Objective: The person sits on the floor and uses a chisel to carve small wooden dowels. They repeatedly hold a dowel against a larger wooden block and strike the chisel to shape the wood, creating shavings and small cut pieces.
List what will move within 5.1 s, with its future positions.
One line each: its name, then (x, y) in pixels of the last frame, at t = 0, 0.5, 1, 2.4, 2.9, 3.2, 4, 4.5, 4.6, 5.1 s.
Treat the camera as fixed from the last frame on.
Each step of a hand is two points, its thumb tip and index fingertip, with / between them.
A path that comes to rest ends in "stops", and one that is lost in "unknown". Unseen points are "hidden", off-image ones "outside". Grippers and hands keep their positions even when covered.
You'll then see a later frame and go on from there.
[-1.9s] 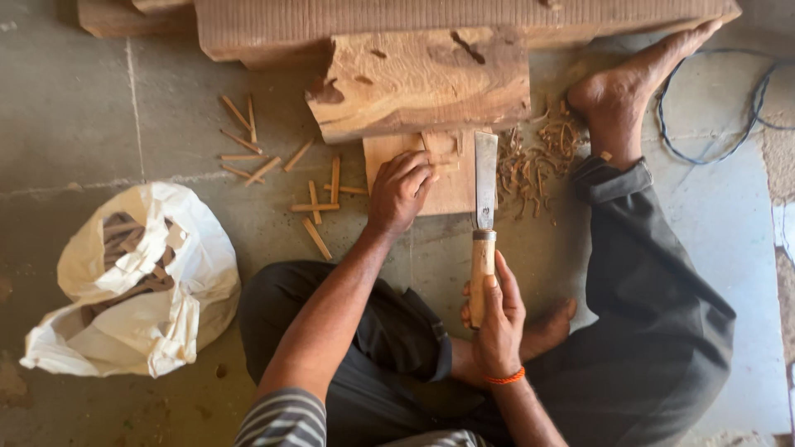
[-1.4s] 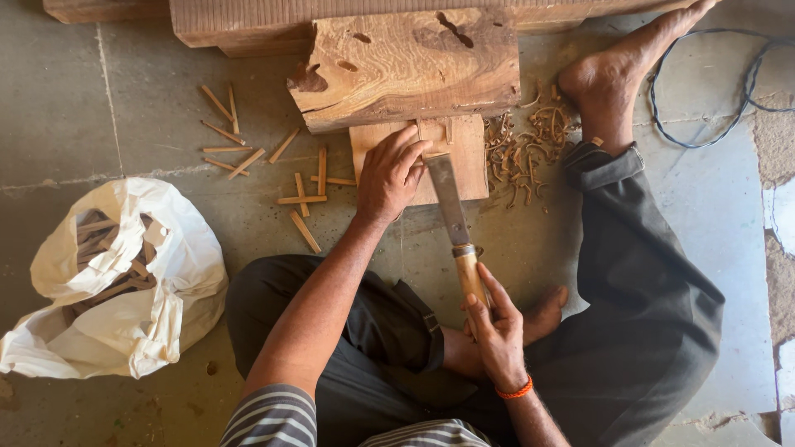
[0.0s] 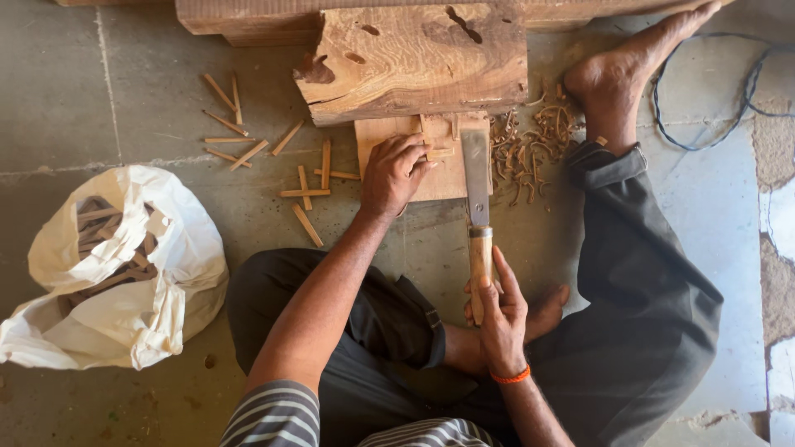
chisel with wooden handle: (479, 230) (455, 218) (444, 207) (463, 245) (464, 247) (461, 241) (452, 225) (441, 200) (444, 202) (467, 243)
right hand: (484, 282)/(494, 250) (464, 268)/(473, 240) (444, 249)/(456, 220) (473, 295)/(481, 265) (474, 297)/(483, 266) (469, 292)/(478, 262) (455, 266)/(467, 236) (449, 248)/(458, 221) (453, 246)/(456, 219) (473, 291)/(483, 260)

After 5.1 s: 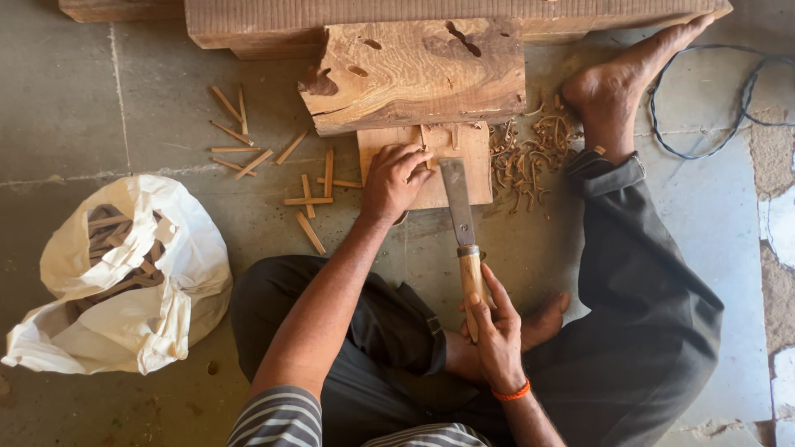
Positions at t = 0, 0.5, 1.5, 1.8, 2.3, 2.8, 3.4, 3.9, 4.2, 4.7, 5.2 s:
chisel with wooden handle: (467, 250) (457, 257) (447, 227) (438, 213) (496, 210) (502, 223) (549, 233) (463, 260) (466, 263) (471, 266) (471, 267)
small wooden dowel: (424, 139) (418, 140) hidden hidden (413, 140) (329, 155) (220, 173) stops
small wooden dowel: (307, 196) (307, 196) (307, 196) (307, 196) (307, 196) (307, 196) (307, 196) (307, 196) (299, 169) (390, 159) (429, 150)
left hand: (432, 174)/(427, 155) (425, 171)/(429, 162) (419, 169)/(429, 168) (417, 172)/(429, 169) (415, 154)/(411, 146) (331, 152)/(329, 146) (502, 177)/(490, 178) (306, 177)/(295, 180) (295, 157)/(294, 151) (375, 145)/(375, 141) (418, 144)/(416, 133)
right hand: (473, 297)/(483, 266) (465, 306)/(476, 274) (450, 272)/(463, 241) (442, 259)/(454, 230) (486, 261)/(495, 233) (501, 270)/(511, 243) (533, 279)/(545, 254) (462, 306)/(474, 278) (464, 310)/(477, 282) (469, 314)/(483, 283) (467, 316)/(482, 283)

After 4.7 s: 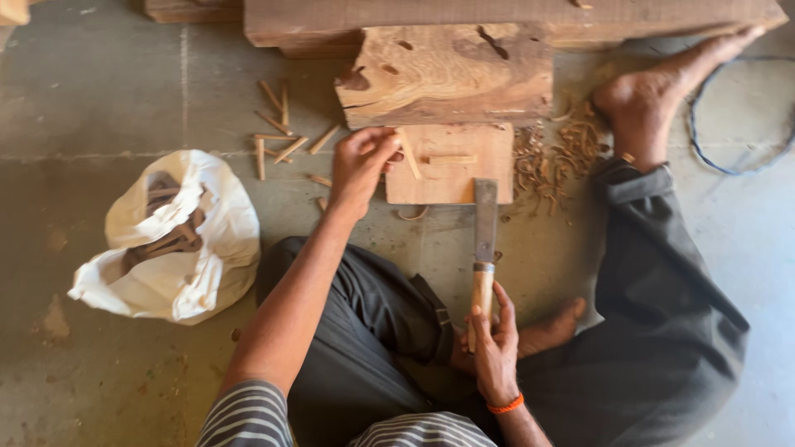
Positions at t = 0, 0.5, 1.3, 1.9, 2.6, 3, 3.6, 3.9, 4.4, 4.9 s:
chisel with wooden handle: (483, 266) (483, 266) (477, 254) (478, 253) (478, 251) (478, 252) (454, 212) (459, 209) (506, 237) (479, 253)
small wooden dowel: (409, 154) (449, 150) (443, 141) (444, 140) (444, 139) (445, 141) (445, 139) (446, 138) (446, 135) (452, 140)
left hand: (396, 141)/(397, 138) (440, 145)/(438, 135) (451, 173)/(452, 151) (448, 174)/(455, 155) (450, 175)/(457, 152) (444, 174)/(452, 149) (441, 172)/(454, 166) (445, 170)/(452, 162) (455, 175)/(459, 159) (447, 170)/(458, 145)

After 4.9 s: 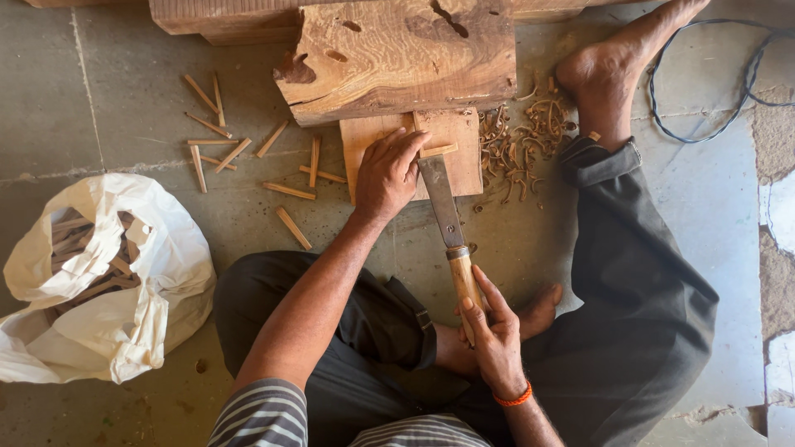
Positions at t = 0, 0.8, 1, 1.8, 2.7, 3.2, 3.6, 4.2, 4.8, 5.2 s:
chisel with wooden handle: (457, 251) (457, 252) (458, 251) (453, 233) (451, 208) (471, 245) (453, 246) (435, 211) (471, 260) (484, 254)
left hand: (415, 161)/(425, 133) (413, 161)/(424, 133) (414, 160)/(424, 135) (412, 160)/(423, 162) (424, 160)/(430, 138) (429, 165)/(428, 152) (418, 159)/(427, 155) (416, 164)/(425, 158) (409, 121)/(404, 115) (440, 166)/(436, 148)
right hand: (465, 303)/(475, 270) (465, 303)/(474, 271) (468, 303)/(477, 271) (462, 293)/(469, 264) (457, 261)/(460, 232) (477, 295)/(488, 263) (460, 293)/(471, 261) (439, 259)/(453, 229) (478, 309)/(485, 278) (487, 302)/(496, 273)

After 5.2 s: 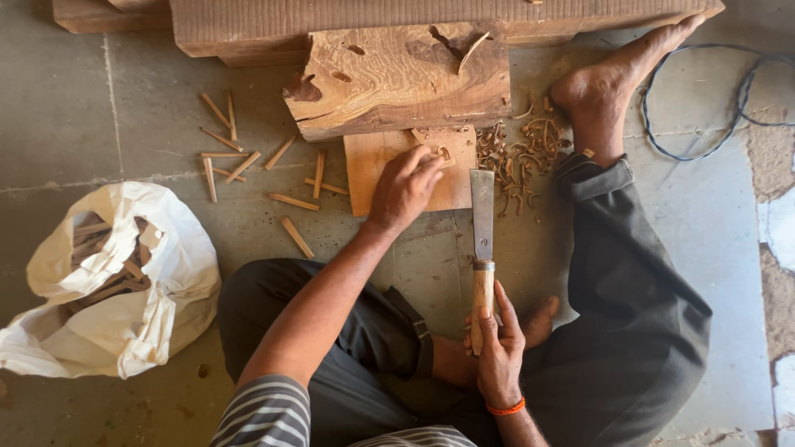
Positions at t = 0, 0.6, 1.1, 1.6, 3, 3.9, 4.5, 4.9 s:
chisel with wooden handle: (483, 263) (467, 260) (455, 252) (443, 213) (452, 246) (443, 219) (468, 217) (451, 250)
left hand: (441, 178)/(437, 160) (426, 177)/(421, 169) (421, 173)/(420, 153) (415, 174)/(424, 161) (421, 172)/(424, 159) (416, 169)/(426, 161) (420, 174)/(419, 155) (422, 175)/(417, 152)
right hand: (485, 311)/(495, 283) (471, 310)/(483, 279) (464, 298)/(474, 270) (449, 262)/(460, 234) (459, 295)/(469, 265) (445, 269)/(457, 240) (465, 266)/(476, 238) (456, 296)/(467, 266)

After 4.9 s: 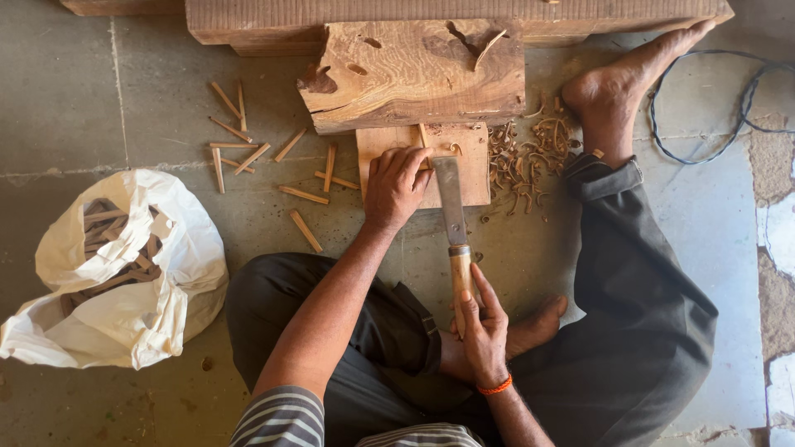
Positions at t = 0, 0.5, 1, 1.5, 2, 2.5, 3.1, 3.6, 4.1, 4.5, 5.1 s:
chisel with wooden handle: (458, 250) (464, 244) (462, 247) (444, 211) (460, 213) (471, 249) (456, 236) (480, 213) (471, 276) (456, 283) (456, 283)
small wooden dowel: (424, 139) (421, 139) (426, 140) (425, 139) (424, 137) (423, 137) (420, 135) (422, 138) (407, 163) (412, 202) (336, 172)
left hand: (430, 174)/(426, 151) (432, 172)/(428, 153) (432, 175)/(426, 159) (424, 174)/(429, 154) (429, 168)/(425, 142) (432, 174)/(429, 158) (426, 171)/(431, 161) (430, 166)/(425, 153) (386, 156)/(394, 149) (399, 182)/(407, 178) (322, 163)/(326, 162)
right hand: (464, 296)/(475, 267) (468, 289)/(479, 262) (467, 294)/(478, 266) (450, 251)/(460, 225) (468, 255)/(474, 229) (479, 297)/(488, 268) (463, 278)/(473, 251) (477, 254)/(485, 228) (478, 324)/(484, 293) (426, 245)/(430, 215) (499, 185)/(501, 173)

